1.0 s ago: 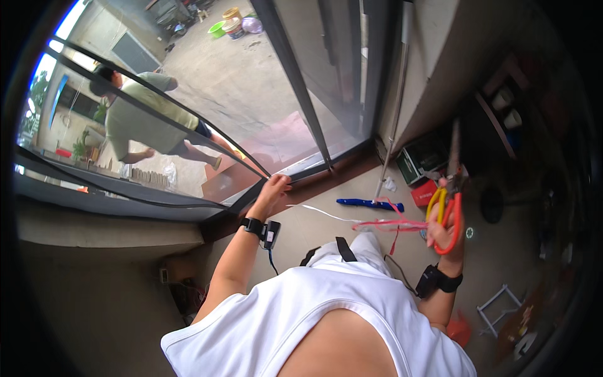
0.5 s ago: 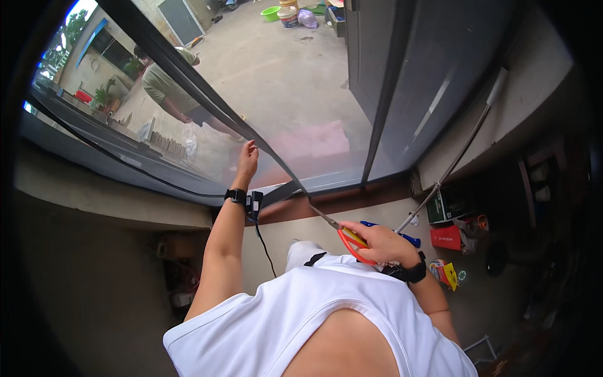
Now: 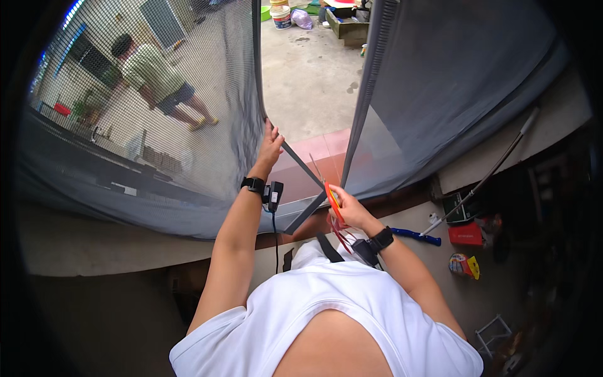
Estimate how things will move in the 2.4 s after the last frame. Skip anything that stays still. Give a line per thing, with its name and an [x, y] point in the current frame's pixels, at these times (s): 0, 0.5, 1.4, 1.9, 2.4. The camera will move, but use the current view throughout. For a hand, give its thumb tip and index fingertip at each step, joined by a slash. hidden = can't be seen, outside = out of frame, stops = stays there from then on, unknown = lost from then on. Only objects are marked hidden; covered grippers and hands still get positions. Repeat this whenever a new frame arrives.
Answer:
orange and yellow scissors with pink ribbon strips: [331, 196] [373, 149] [404, 254] [391, 148] [353, 97]
gray mesh door curtain panel: [165, 146] [169, 180] [247, 176] [259, 170] [310, 299]
gray mesh door curtain panel: [448, 108] [474, 165] [434, 287] [434, 287] hidden
left hand: [273, 137]/[257, 121] [255, 130]/[228, 124] [213, 181]/[210, 178] [255, 183]/[254, 182] [323, 223]/[320, 221]
right hand: [325, 205]/[324, 182] [367, 154]/[379, 143] [402, 249]/[409, 250] [385, 148]/[393, 143] [358, 103]/[351, 93]

